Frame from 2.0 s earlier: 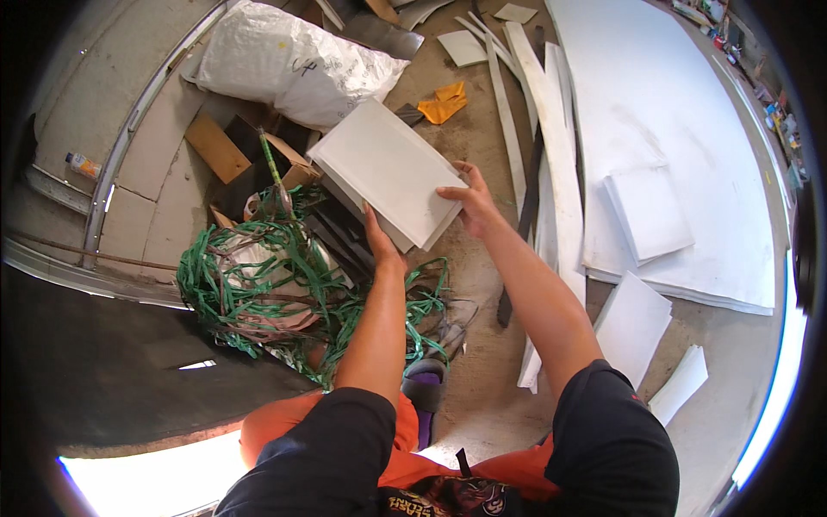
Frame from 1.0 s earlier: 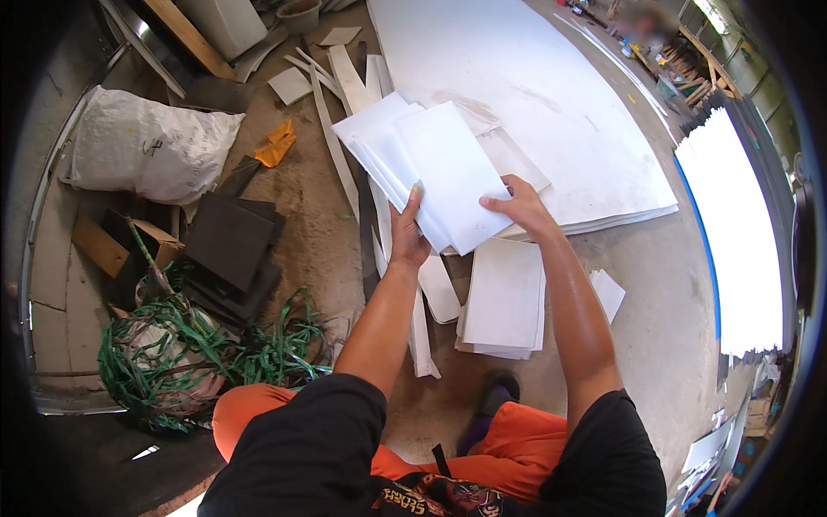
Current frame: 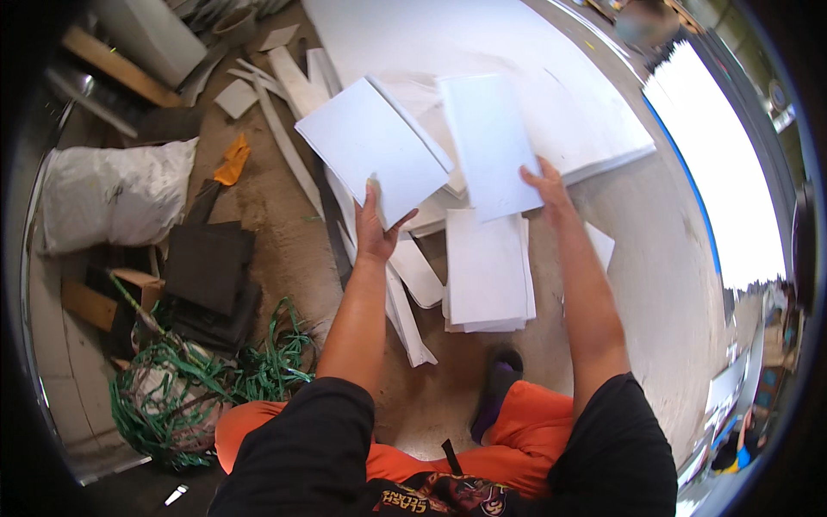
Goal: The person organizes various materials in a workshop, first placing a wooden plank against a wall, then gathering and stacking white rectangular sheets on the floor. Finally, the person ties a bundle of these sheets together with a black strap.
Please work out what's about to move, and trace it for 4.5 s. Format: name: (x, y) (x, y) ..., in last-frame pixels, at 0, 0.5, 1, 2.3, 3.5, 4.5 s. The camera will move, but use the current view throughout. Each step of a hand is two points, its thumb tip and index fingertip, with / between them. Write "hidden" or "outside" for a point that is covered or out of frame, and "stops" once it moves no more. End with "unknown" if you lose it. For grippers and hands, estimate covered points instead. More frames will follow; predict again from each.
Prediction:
stack of wide white sheets: (373, 150) (456, 180) (467, 188) (476, 207) (496, 259) (455, 250)
narrow white sheets: (491, 145) (599, 267) (599, 264) (599, 270) (587, 254) (587, 254)
left hand: (370, 185)/(375, 177) (437, 208)/(437, 203) (443, 209)/(447, 208) (454, 230)/(452, 223) (479, 262)/(454, 272) (368, 246)/(390, 240)
right hand: (519, 170)/(521, 159) (605, 286)/(605, 284) (567, 281)/(609, 267) (623, 284)/(624, 285) (515, 253)/(522, 254) (484, 261)/(486, 208)

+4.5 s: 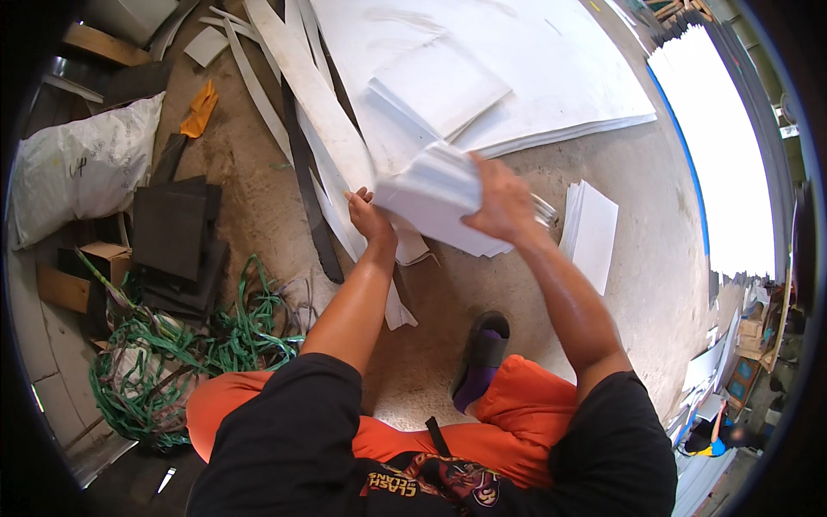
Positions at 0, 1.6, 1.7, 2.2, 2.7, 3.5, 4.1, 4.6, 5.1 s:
stack of wide white sheets: (439, 200) (483, 229) (486, 230) (489, 230) (491, 230) (495, 223) stops
black strap: hidden hidden hidden hidden hidden hidden (274, 288) (275, 249) (233, 180)
left hand: (342, 194)/(367, 187) (431, 282)/(458, 268) (434, 281)/(459, 267) (420, 267)/(419, 273) (463, 200)/(437, 194) (458, 195)/(431, 182) (260, 284)/(250, 276) (267, 263)/(273, 269) (126, 252)/(132, 262)
right hand: (471, 215)/(477, 155) (472, 186)/(476, 171) (474, 186)/(477, 172) (484, 182)/(482, 160) (531, 189)/(513, 197) (507, 153)/(530, 140) (293, 289)/(289, 284) (274, 239)/(282, 232) (510, 65)/(521, 74)

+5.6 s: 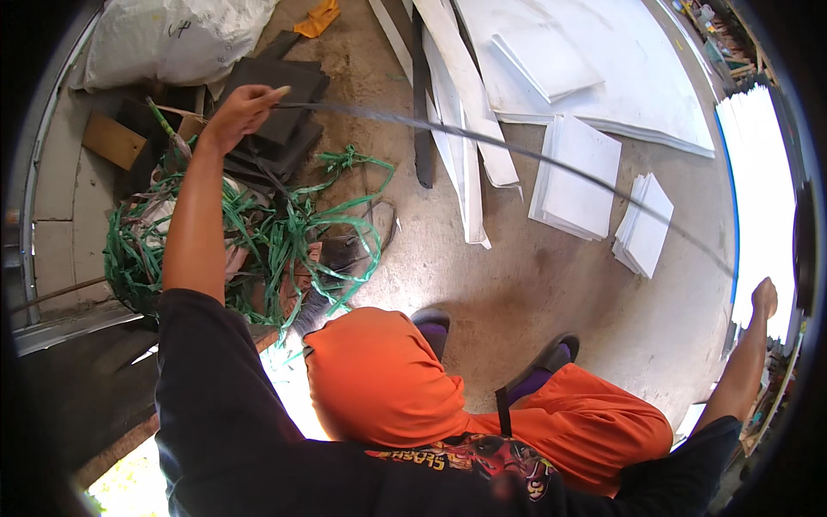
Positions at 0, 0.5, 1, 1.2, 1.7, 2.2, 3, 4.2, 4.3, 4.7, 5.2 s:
stack of wide white sheets: (576, 177) (576, 177) (576, 177) (576, 177) (576, 177) (563, 177) (577, 196) (538, 281) (538, 281) (538, 281) (524, 266)
black strap: (517, 149) (675, 169) (663, 237) (639, 301) (598, 302) (598, 302) (598, 302) (573, 305) (579, 305) (583, 296) (611, 302)
left hand: (283, 89)/(274, 108) (668, 166)/(637, 155) (468, 122)/(444, 135) (472, 225)/(448, 224) (522, 195)/(502, 187) (544, 152)/(529, 165) (548, 223)/(549, 198) (479, 272)/(487, 246) (480, 266)/(486, 251) (482, 259)/(480, 253) (473, 240)/(466, 239)
right hand: (762, 283)/(766, 283) (663, 166)/(654, 149) (750, 329)/(748, 328) (735, 359)/(737, 368) (655, 252)/(663, 244) (588, 176)/(579, 191) (578, 238)/(584, 213) (575, 316)/(584, 303) (576, 314)/(582, 304) (584, 301)/(589, 297) (553, 310)/(557, 274)

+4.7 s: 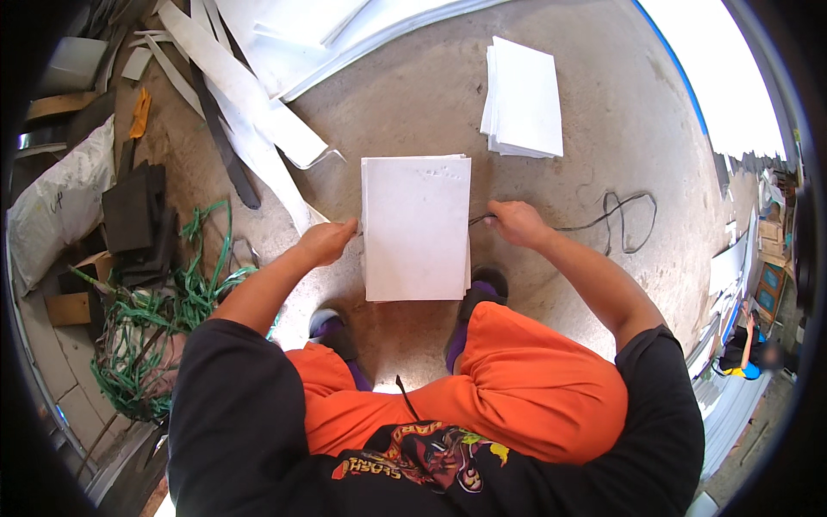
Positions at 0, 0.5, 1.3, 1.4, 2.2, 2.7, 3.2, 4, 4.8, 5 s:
stack of wide white sheets: (416, 227) (388, 223) (388, 220) (390, 219) (391, 230) (393, 231) (396, 233) (396, 233) (394, 235) (399, 204)
black strap: (481, 218) (509, 214) (486, 210) (488, 216) (396, 212) (376, 211) (397, 223) (386, 219) (367, 207) (370, 181)
left hand: (350, 237)/(347, 232) (327, 225)/(323, 227) (297, 190)/(285, 189) (310, 198)/(293, 198) (363, 216)/(369, 204) (372, 223)/(371, 224) (379, 220)/(382, 216) (384, 208)/(393, 224) (378, 208)/(387, 220) (376, 175)/(383, 189)
right hand: (491, 220)/(497, 213) (431, 258)/(415, 218) (416, 259)/(401, 218) (415, 255)/(402, 216) (371, 211)/(376, 210) (397, 227)/(391, 202) (351, 214)/(325, 172) outside (387, 215)/(390, 203) (390, 180)/(390, 174)

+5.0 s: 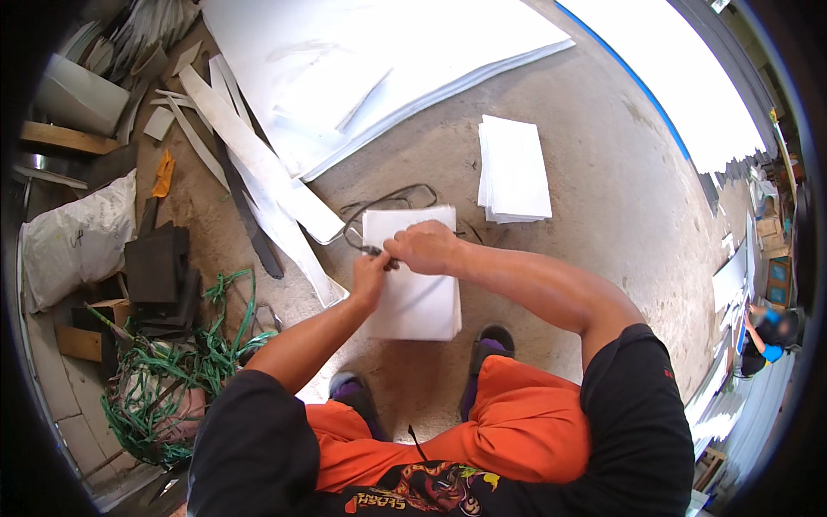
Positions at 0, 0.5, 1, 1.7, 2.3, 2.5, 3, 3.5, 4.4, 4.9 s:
stack of wide white sheets: (411, 275) (412, 238) (418, 247) (419, 234) (417, 231) (418, 231) (425, 231) (431, 232) (442, 241) (471, 248)
black strap: (385, 256) (406, 244) (406, 245) (416, 230) (401, 238) (401, 241) (405, 237) (419, 228) (448, 238) (464, 224)
left hand: (389, 251)/(396, 263) (402, 236)/(406, 239) (405, 240)/(411, 247) (386, 240)/(398, 256) (392, 242)/(397, 250) (390, 238)/(396, 249) (373, 186)/(379, 209) (436, 161)/(426, 173) (397, 192)/(414, 190) (386, 219)/(399, 216)
right hand: (402, 254)/(402, 249) (426, 243)/(432, 243) (421, 237)/(424, 232) (419, 187)/(430, 200) (431, 237)/(432, 236) (433, 242)/(429, 240) (432, 252)/(419, 239) (438, 254)/(426, 236) (481, 237)/(465, 225) (482, 257)/(478, 248)

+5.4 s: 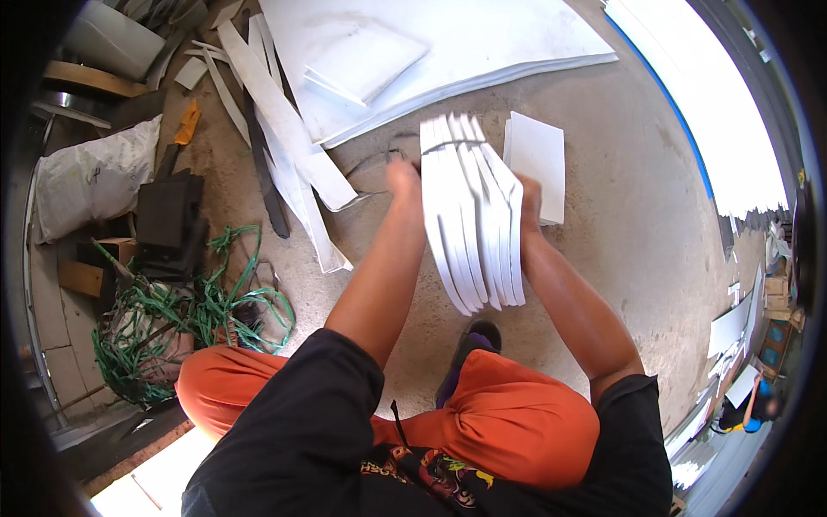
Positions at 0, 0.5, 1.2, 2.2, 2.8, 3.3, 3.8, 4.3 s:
stack of wide white sheets: (473, 211) (488, 295) (464, 210) (437, 179) (431, 189) (451, 205) (446, 215) (444, 226)
black strap: (455, 143) (482, 273) (445, 160) (458, 230) (428, 234) (429, 236) (446, 209) (435, 226)
left hand: (398, 156)/(416, 162) (420, 245)/(430, 261) (433, 214)/(449, 202) (412, 176)/(423, 166) (382, 217)/(400, 247) (410, 189)/(392, 199) (449, 124)/(425, 128) (409, 224)/(419, 206)
right hand: (496, 186)/(486, 184) (513, 296)/(502, 286) (499, 182)/(486, 170) (411, 158)/(418, 149) (395, 201)/(418, 173) (424, 261)/(426, 212) (445, 228)/(445, 229) (449, 241)/(444, 237)

